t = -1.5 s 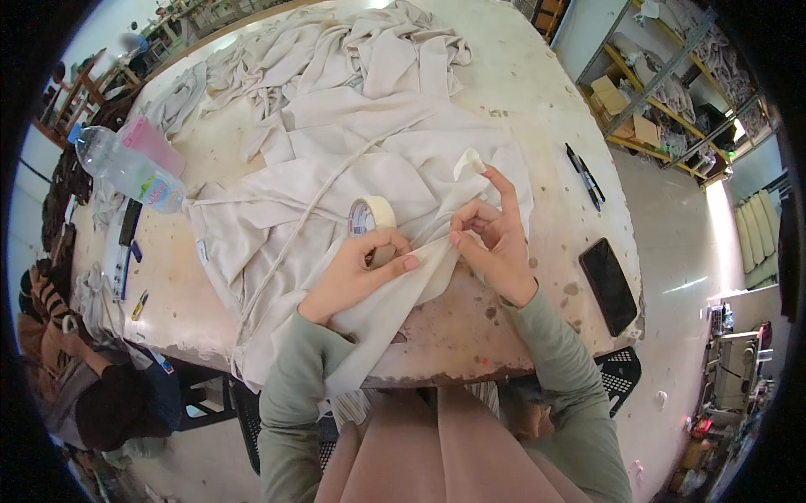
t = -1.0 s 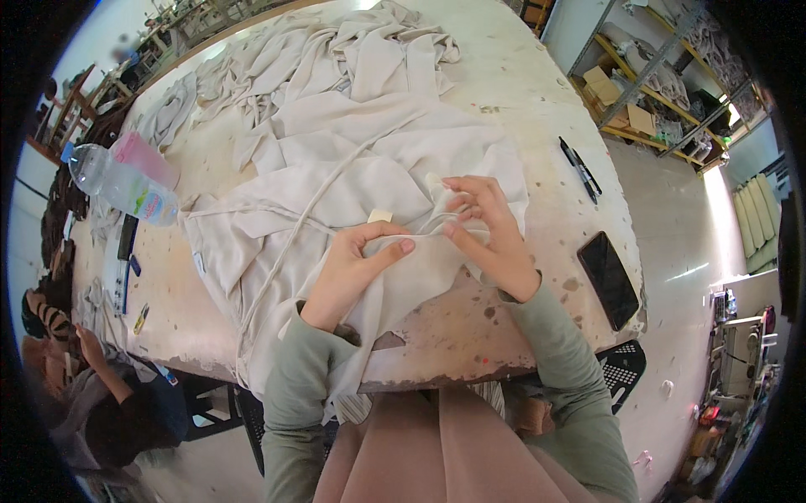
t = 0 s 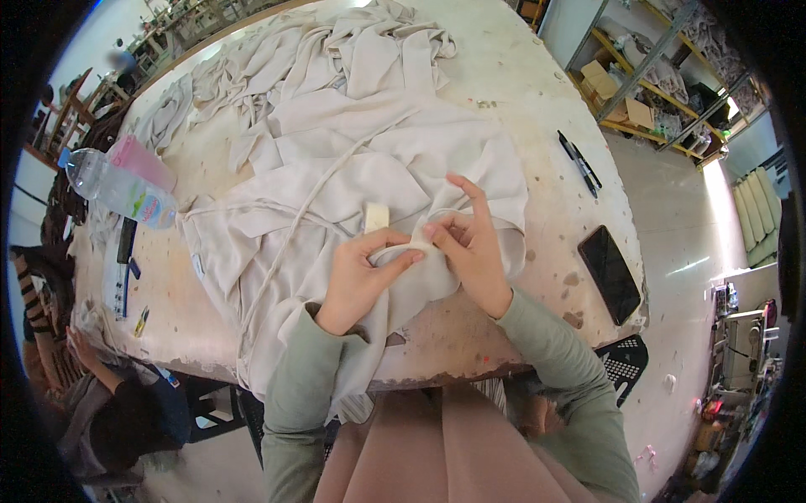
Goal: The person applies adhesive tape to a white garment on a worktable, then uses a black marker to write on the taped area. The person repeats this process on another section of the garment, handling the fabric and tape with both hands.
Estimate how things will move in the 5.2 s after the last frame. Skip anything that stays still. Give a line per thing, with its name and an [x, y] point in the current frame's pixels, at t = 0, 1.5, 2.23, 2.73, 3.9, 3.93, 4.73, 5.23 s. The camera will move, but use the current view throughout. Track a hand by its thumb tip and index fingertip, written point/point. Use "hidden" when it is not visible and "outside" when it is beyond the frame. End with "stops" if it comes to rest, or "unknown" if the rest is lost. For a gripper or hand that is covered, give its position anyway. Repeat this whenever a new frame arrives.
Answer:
white garment: [353, 214] [350, 196] [347, 215] [333, 220] [328, 234] [326, 234] [317, 231] [314, 239]
roll of masking tape: [377, 221] [325, 239] [271, 295] [253, 311] [277, 293] [272, 293] [301, 302] [284, 309]
left hand: [415, 258]/[410, 244] [399, 281]/[389, 264] [297, 308]/[302, 317] [334, 290]/[311, 265] [324, 295]/[330, 293] [319, 296]/[325, 294] [381, 320]/[374, 304] [347, 344]/[343, 338]
right hand: [430, 229]/[427, 222] [418, 270]/[413, 254] [436, 242]/[426, 232] [416, 256]/[409, 254] [426, 260]/[427, 253] [427, 261]/[427, 254] [409, 301]/[405, 295] [431, 267]/[434, 261]

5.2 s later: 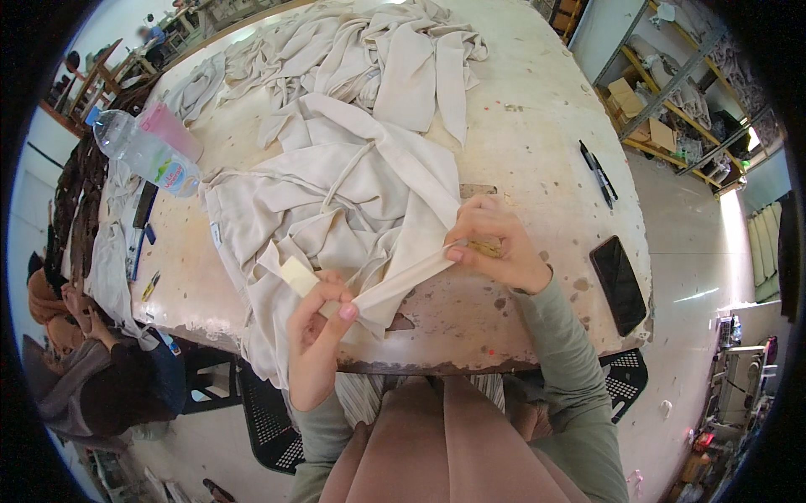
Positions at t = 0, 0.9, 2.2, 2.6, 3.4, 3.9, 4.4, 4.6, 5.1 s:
white garment: [338, 214] [359, 273] [372, 261] [354, 255] [332, 272] [349, 252] [329, 254] [325, 252] [370, 253]
roll of masking tape: [301, 278] [324, 159] [180, 373] [256, 362] [237, 379] [303, 340] [296, 327] [296, 344] [308, 267]
left hand: [359, 318]/[354, 313] [379, 230]/[394, 215] [217, 287]/[213, 310] [321, 304]/[310, 304] [298, 304]/[282, 309] [378, 302]/[368, 282] [362, 266]/[355, 246] [358, 277]/[350, 257] [346, 280]/[367, 287]
right hand: [448, 254]/[451, 249] [460, 239]/[447, 226] [614, 167]/[610, 163] [467, 237]/[450, 187] [490, 237]/[479, 211] [387, 310]/[367, 286] [500, 377]/[484, 382] [551, 402]/[534, 409] [568, 140]/[565, 128]

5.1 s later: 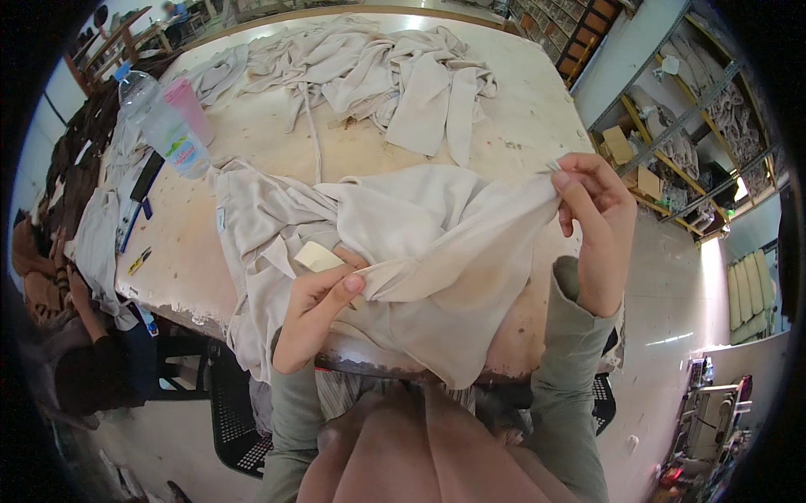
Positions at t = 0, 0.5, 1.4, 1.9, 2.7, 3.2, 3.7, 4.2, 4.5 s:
white garment: [384, 251] [394, 255] [391, 259] [375, 263] [387, 267] [408, 257] [394, 264] [395, 265] [327, 269]
roll of masking tape: [320, 259] [317, 253] [266, 306] [314, 309] [296, 281] [259, 256] [213, 306] [207, 297] [287, 294]
left hand: [356, 275]/[370, 287] [368, 281]/[366, 275] [297, 337]/[297, 322] [356, 320]/[335, 289] [337, 299]/[333, 293] [301, 262]/[296, 256] [260, 280]/[254, 284] [257, 281]/[235, 270] [309, 320]/[261, 271]
right hand: [563, 177]/[562, 167] [571, 170]/[567, 160] [513, 221]/[510, 199] [427, 267]/[421, 245] [533, 174]/[524, 170] [694, 178]/[687, 168] [668, 201]/[678, 198] [680, 205]/[677, 196] [590, 171]/[586, 154]

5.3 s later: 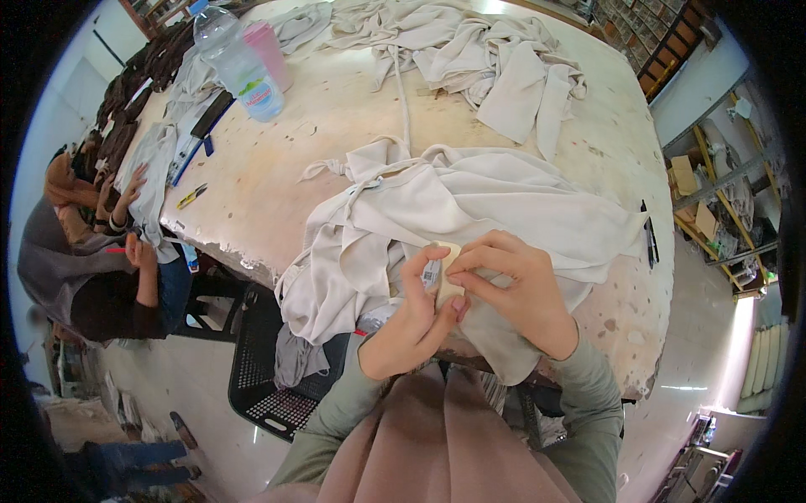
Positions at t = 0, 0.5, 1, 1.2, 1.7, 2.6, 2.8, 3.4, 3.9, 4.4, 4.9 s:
white garment: [441, 226] [441, 226] [441, 226] [441, 226] [435, 205] [447, 184] [446, 188] [446, 209] [460, 209] [462, 219] [456, 224]
roll of masking tape: [443, 277] [420, 223] [435, 280] [260, 224] [348, 254] [287, 199] [335, 165] [386, 170] [434, 176] [405, 191] [384, 188]
piece of masking tape: hidden [446, 270] [592, 177] [608, 157] [643, 109] [540, 117] [521, 120] [567, 136] [535, 137] [526, 137] [534, 137]
left hand: [456, 302]/[437, 250] [436, 264]/[429, 228] [441, 324]/[454, 318] [321, 229]/[314, 215] [331, 208]/[357, 184] [276, 152]/[257, 136] [385, 180]/[390, 151] [388, 214]/[399, 212] [478, 198]/[482, 187] [440, 174]/[435, 178] [365, 168]/[366, 170]
right hand: [465, 280]/[463, 265] [477, 288]/[471, 278] [560, 179]/[577, 167] [521, 227]/[527, 173] [582, 183]/[627, 127] [610, 186]/[632, 137] [534, 195]/[550, 133] [555, 177]/[571, 133] [524, 201]/[545, 138] [539, 245]/[539, 148] [553, 223]/[550, 144]

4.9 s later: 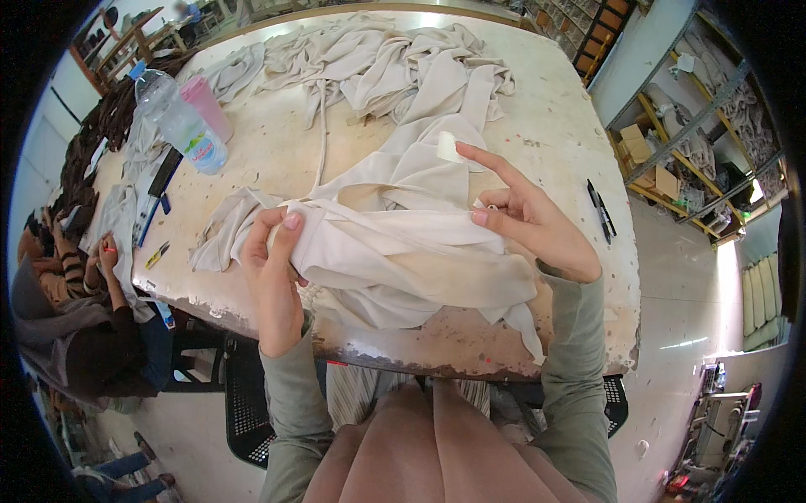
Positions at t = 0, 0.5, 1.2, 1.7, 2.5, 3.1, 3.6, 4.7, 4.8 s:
white garment: [390, 245] [383, 250] [378, 257] [378, 257] [378, 257] [381, 258] [390, 252] stops
roll of masking tape: [309, 227] [285, 230] [304, 287] [311, 322] [323, 341] [304, 357] [314, 346] [280, 357] [280, 367]
piece of masking tape: [447, 147] [484, 141] [421, 230] [388, 277] [385, 308] stops
left hand: [292, 211]/[295, 212] [267, 251]/[272, 247] [336, 315]/[336, 293] [359, 334]/[373, 319] [363, 336]/[378, 308] [350, 344]/[369, 335] [352, 341]/[373, 322] [240, 351]/[243, 331] [240, 356]/[241, 343]
right hand: [477, 226]/[464, 150] [522, 233]/[511, 145] [538, 158]/[564, 120] [399, 289]/[402, 254] [389, 316]/[396, 292] [401, 293]/[403, 270] [401, 298]/[395, 273] [580, 185]/[592, 172] [587, 190]/[598, 179]

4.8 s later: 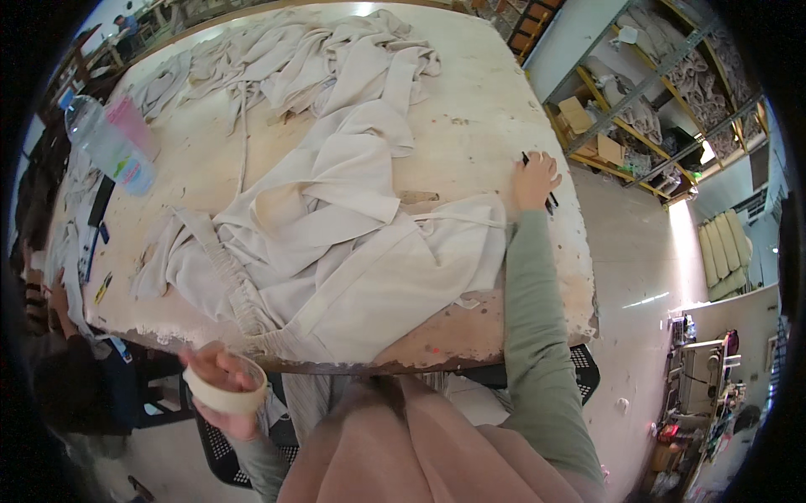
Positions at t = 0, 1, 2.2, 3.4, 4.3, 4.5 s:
white garment: [330, 245] [315, 241] [356, 218] stops
roll of masking tape: [225, 384] [332, 417] [293, 439] [307, 434] [283, 405] [259, 381]
black marker pen: [536, 180] [476, 138] [375, 260] [363, 236] [405, 198] [426, 214]
left hand: [187, 378]/[183, 365] [402, 294]/[381, 253] [342, 337]/[341, 316] [321, 337]/[329, 320] [347, 312]/[354, 287] [369, 312]/[373, 289]
right hand: [523, 158]/[534, 146] [485, 124]/[460, 121] [323, 280]/[343, 284] [320, 256]/[334, 276] [348, 206]/[351, 222] [364, 215]/[376, 234]

